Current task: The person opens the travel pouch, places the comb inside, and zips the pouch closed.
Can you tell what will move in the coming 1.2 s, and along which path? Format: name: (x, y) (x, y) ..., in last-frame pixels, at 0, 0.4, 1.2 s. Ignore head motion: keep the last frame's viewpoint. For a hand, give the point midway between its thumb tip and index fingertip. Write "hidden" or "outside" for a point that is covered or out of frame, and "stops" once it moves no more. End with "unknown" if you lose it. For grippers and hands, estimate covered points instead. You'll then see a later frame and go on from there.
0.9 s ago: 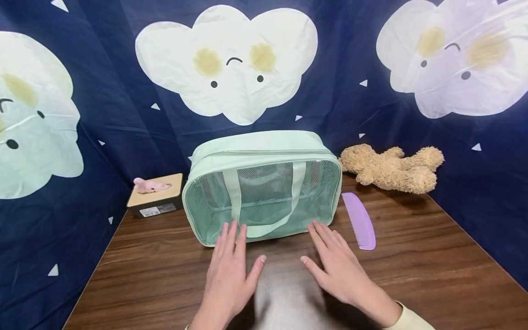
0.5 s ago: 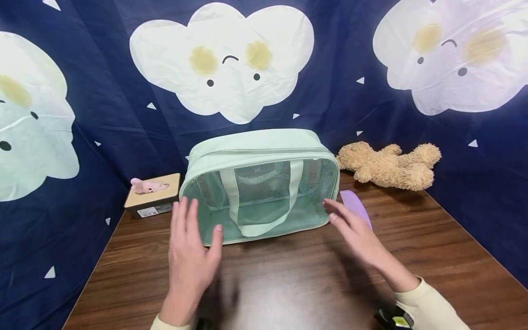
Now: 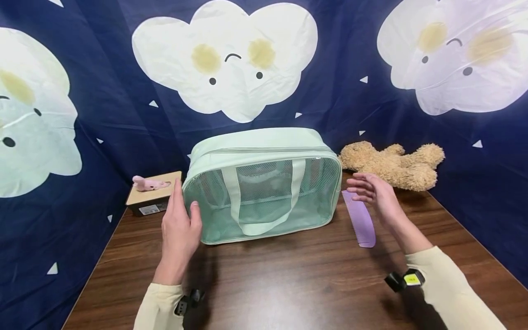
right hand: (353, 174) (332, 168) (332, 175)

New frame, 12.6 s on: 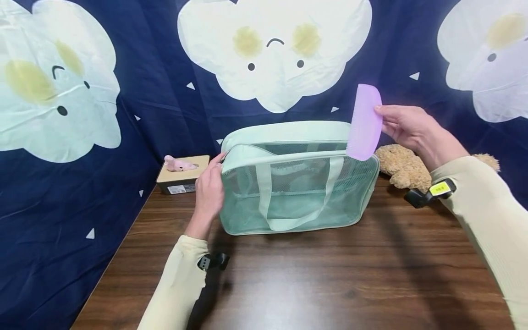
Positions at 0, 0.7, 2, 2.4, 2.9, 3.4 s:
purple comb: (365, 122) (345, 111) (305, 124) (296, 139) (292, 148) hidden
right hand: (365, 108) (349, 96) (303, 117) (293, 133) (292, 145) unknown

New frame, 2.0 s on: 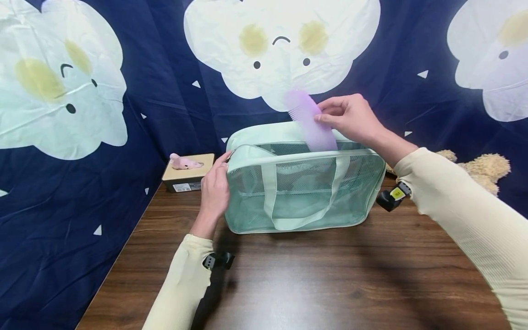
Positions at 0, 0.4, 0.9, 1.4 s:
purple comb: (311, 123) (302, 138) (298, 147) hidden
right hand: (309, 115) (299, 132) (298, 144) unknown

